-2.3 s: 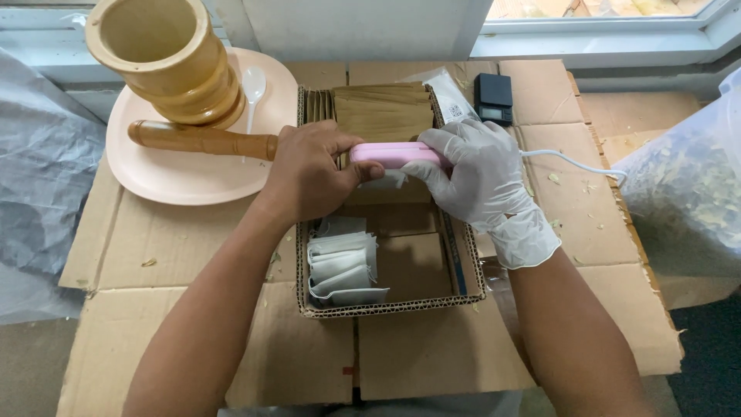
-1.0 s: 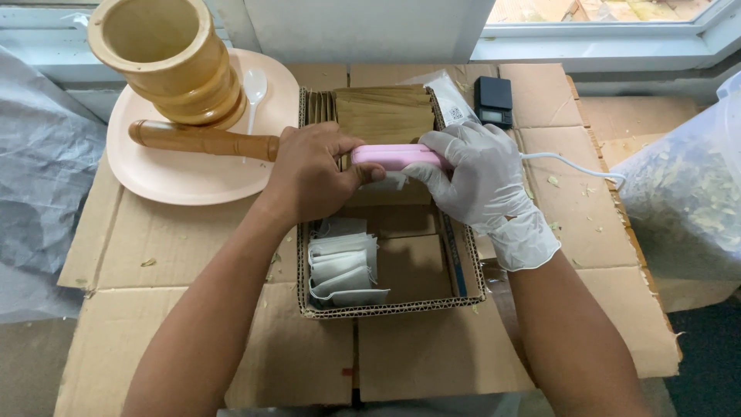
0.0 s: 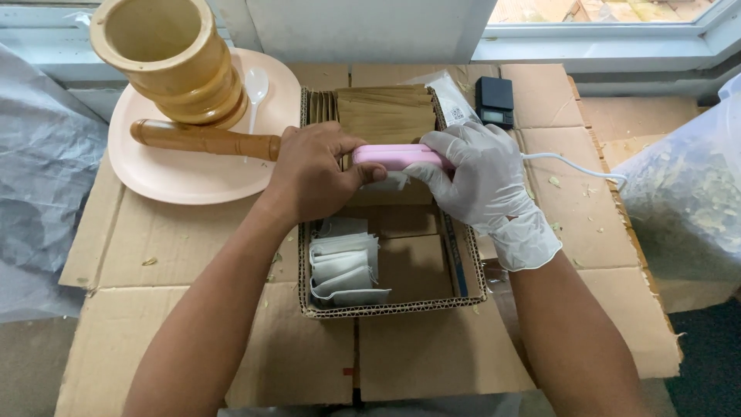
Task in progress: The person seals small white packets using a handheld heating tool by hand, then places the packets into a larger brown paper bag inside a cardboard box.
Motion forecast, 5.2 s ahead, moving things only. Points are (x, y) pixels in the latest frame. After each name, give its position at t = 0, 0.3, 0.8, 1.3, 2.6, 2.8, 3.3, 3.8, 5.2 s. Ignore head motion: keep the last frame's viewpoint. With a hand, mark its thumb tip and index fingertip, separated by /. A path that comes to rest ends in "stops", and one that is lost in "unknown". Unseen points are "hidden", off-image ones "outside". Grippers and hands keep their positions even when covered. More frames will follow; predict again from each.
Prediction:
pink mini hair straightener (heat sealer): (417, 156) (417, 156) (417, 157) (418, 156) (419, 156) (420, 153) (419, 152) (466, 147) (578, 169)
small white tea packet: (389, 182) (390, 181) (389, 183) (389, 182) (391, 182) (391, 181) (390, 201) stops
left hand: (388, 167)/(372, 161) (389, 168)/(371, 162) (387, 167)/(373, 161) (387, 166)/(369, 166) (387, 169)/(372, 159) (386, 167)/(371, 140) (390, 171)/(368, 119) (400, 179)/(387, 99) (545, 197)/(542, 167)
right hand: (406, 168)/(422, 147) (405, 168)/(423, 147) (405, 168)/(423, 148) (404, 166)/(422, 147) (406, 168)/(421, 146) (408, 167)/(425, 141) (410, 167)/(428, 130) (442, 172)/(460, 135) (545, 178)/(574, 160)

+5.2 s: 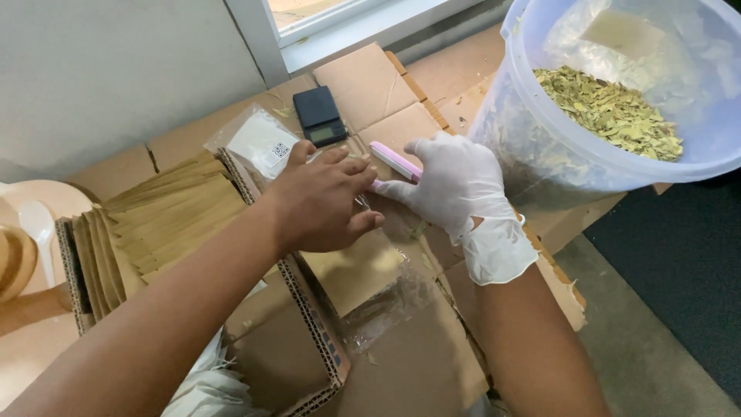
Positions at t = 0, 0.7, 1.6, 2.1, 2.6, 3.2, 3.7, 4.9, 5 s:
pink mini hair straightener (heat sealer): (402, 170) (421, 187) stops
small white tea packet: (255, 286) (255, 286) (220, 281) (208, 291) stops
brown paper pouch: (347, 261) (347, 261) (347, 261) (347, 261) (346, 243) (319, 201) (190, 248) (97, 274) (99, 271)
left hand: (384, 213)/(378, 174) (305, 248)/(294, 176) (209, 315)/(190, 293) (322, 230)/(308, 203) (331, 229)/(312, 210) (295, 203)/(275, 210) (153, 270)/(134, 233) (173, 303)/(120, 239) (162, 305)/(135, 242)
right hand: (380, 188)/(408, 150) (322, 226)/(305, 180) (225, 285)/(196, 269) (339, 230)/(342, 196) (340, 248)/(344, 193) (309, 235)/(330, 185) (239, 226)/(241, 215) (153, 272)/(142, 221) (154, 271)/(147, 228)

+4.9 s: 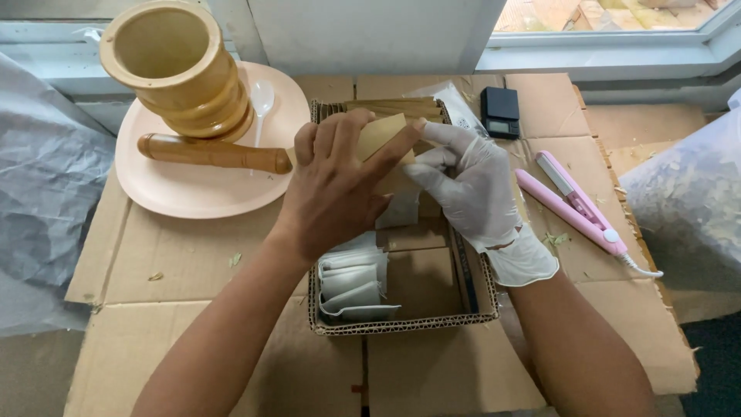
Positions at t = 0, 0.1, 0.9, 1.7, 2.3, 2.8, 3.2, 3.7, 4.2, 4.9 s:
brown paper pouch: (380, 145) (381, 143) (385, 148) (385, 153) (394, 174) (392, 181) (393, 156) (390, 158) (384, 151) (391, 156)
left hand: (377, 198)/(414, 127) (372, 195)/(416, 134) (384, 210)/(421, 141) (390, 197)/(404, 156) (378, 195)/(392, 150) (384, 191)/(401, 152) (357, 191)/(388, 122) (372, 184)/(386, 125) (361, 181)/(365, 117) (360, 186)/(372, 128)
right hand: (410, 163)/(418, 123) (410, 163)/(414, 131) (408, 161)/(418, 124) (405, 162)/(413, 128) (399, 171)/(421, 115) (395, 176)/(427, 105) (419, 161)/(442, 98) (397, 178)/(438, 96) (407, 167)/(454, 89) (406, 170)/(444, 91)

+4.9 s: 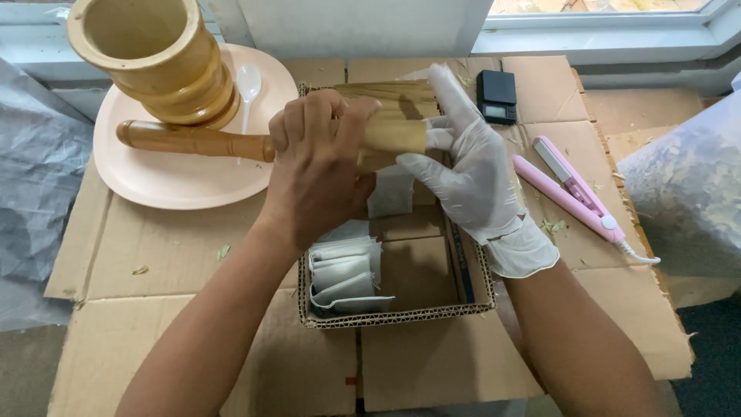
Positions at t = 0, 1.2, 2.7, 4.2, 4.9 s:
brown paper pouch: (384, 141) (392, 140) (393, 139) (387, 168) (385, 169)
left hand: (353, 173)/(365, 111) (383, 185)/(372, 103) (389, 186)/(366, 81) (384, 204)/(381, 113) (404, 201)/(366, 136)
right hand: (400, 155)/(440, 71) (407, 156)/(425, 84) (411, 148)/(449, 71) (414, 150)/(444, 81) (392, 192)/(406, 102)

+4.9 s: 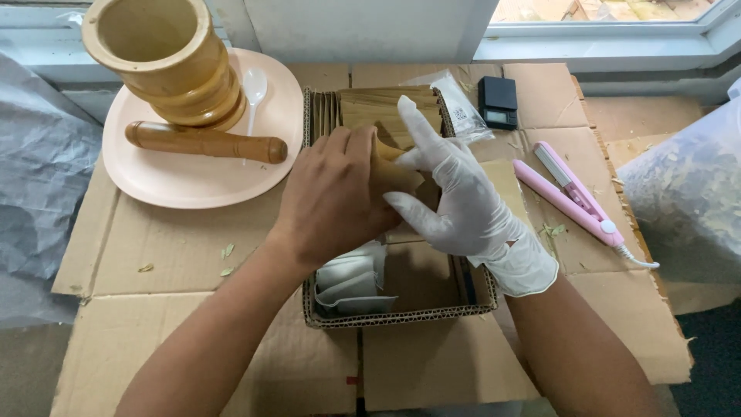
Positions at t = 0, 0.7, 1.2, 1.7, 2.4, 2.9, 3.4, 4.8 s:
small white tea packet: (397, 201) (397, 201) (397, 201) (397, 201) (397, 199) (402, 154) (420, 127) (436, 106)
brown paper pouch: (389, 171) (383, 169) (375, 165) (376, 163) stops
left hand: (407, 203)/(371, 139) (404, 201)/(359, 157) (401, 206)/(368, 144) (401, 200)/(365, 141) (396, 197)/(362, 143) (395, 197)/(362, 151) (398, 201)/(363, 148) (403, 203)/(364, 141)
right hand: (396, 193)/(411, 107) (395, 194)/(400, 111) (408, 166)/(415, 109) (416, 168)/(431, 163) (399, 181)/(407, 155) (412, 152)/(415, 156) (440, 128)/(431, 108) (430, 137)/(452, 90)

